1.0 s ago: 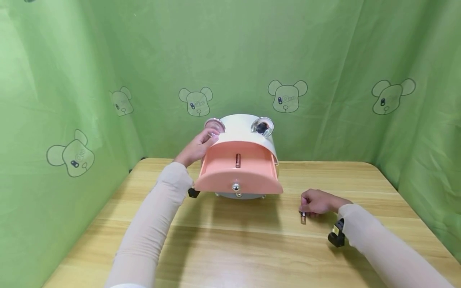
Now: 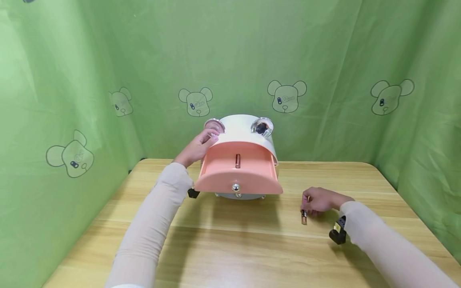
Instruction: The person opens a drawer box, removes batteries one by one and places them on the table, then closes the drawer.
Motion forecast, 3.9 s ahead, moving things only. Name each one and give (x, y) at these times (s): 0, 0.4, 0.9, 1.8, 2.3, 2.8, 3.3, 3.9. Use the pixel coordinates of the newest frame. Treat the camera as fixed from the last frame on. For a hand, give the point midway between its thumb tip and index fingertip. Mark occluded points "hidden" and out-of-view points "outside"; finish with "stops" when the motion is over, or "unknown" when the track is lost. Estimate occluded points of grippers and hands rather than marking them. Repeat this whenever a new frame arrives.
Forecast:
right hand: (313, 206) (313, 198) (308, 187) (299, 171) (293, 162) (287, 157) (281, 157) unknown

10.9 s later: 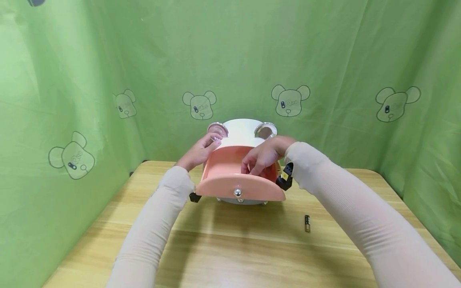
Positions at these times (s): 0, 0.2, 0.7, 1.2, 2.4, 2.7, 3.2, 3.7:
red battery: (246, 170) (246, 170) (248, 170) (250, 169) (255, 169) (257, 169) (260, 168) hidden
right hand: (259, 179) (258, 180) (260, 177) (262, 172) (270, 165) (272, 165) (276, 165) unknown

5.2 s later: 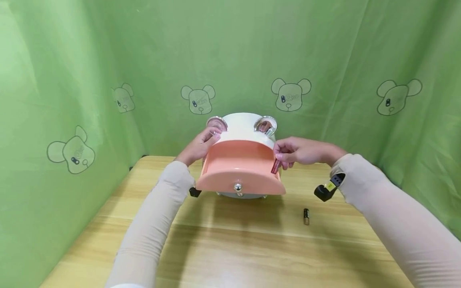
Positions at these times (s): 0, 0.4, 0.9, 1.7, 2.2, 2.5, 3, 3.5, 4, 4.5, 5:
red battery: (276, 166) (277, 163) (282, 165) (289, 169) (291, 172) (292, 174) (294, 178) (297, 182) (298, 185) (301, 188) (303, 190)
right hand: (287, 160) (289, 158) (292, 158) (298, 162) (300, 165) (300, 168) (302, 171) (303, 175) (305, 178) (308, 180) (310, 182)

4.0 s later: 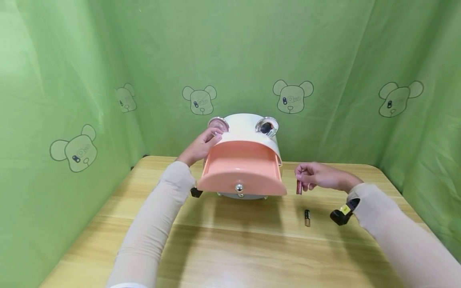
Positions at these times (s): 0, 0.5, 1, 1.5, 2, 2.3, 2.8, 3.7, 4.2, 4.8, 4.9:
red battery: (300, 186) (302, 190) (304, 191) (306, 195) (308, 197) (309, 199) (310, 201) (312, 205) (315, 208) stops
right hand: (306, 179) (309, 181) (311, 183) (313, 187) (315, 189) (316, 191) (318, 193) (320, 197) (321, 199) stops

